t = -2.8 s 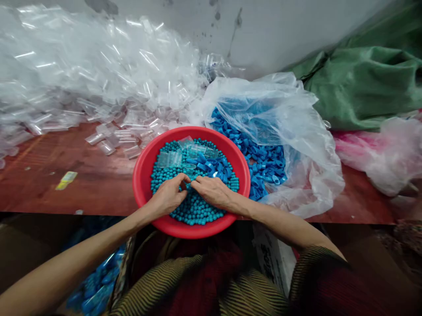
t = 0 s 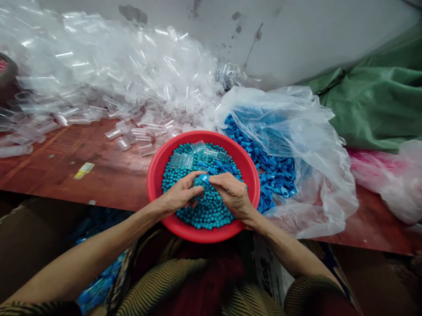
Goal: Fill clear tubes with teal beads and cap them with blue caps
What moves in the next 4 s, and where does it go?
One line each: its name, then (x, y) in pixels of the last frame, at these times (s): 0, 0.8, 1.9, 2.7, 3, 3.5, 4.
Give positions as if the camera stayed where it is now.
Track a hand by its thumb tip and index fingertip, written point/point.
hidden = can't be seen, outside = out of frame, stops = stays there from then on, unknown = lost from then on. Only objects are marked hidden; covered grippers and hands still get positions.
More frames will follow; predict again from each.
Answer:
clear tube with teal beads: (199, 183) (198, 183) (200, 186) (199, 185) (182, 182) (152, 176) (122, 171)
blue plastic cap: (204, 179) (203, 178) (204, 183) (205, 181) (198, 181) (194, 182) (129, 167)
left hand: (209, 188)/(207, 175) (207, 185)/(206, 173) (207, 191)/(208, 178) (205, 189)/(204, 180) (204, 187)/(205, 172) (199, 185)/(201, 182) (131, 166)/(123, 150)
right hand: (214, 183)/(206, 182) (214, 184)/(205, 182) (210, 187)/(207, 188) (212, 181)/(204, 173) (189, 209)/(195, 169) (187, 204)/(191, 170) (215, 176)/(212, 173)

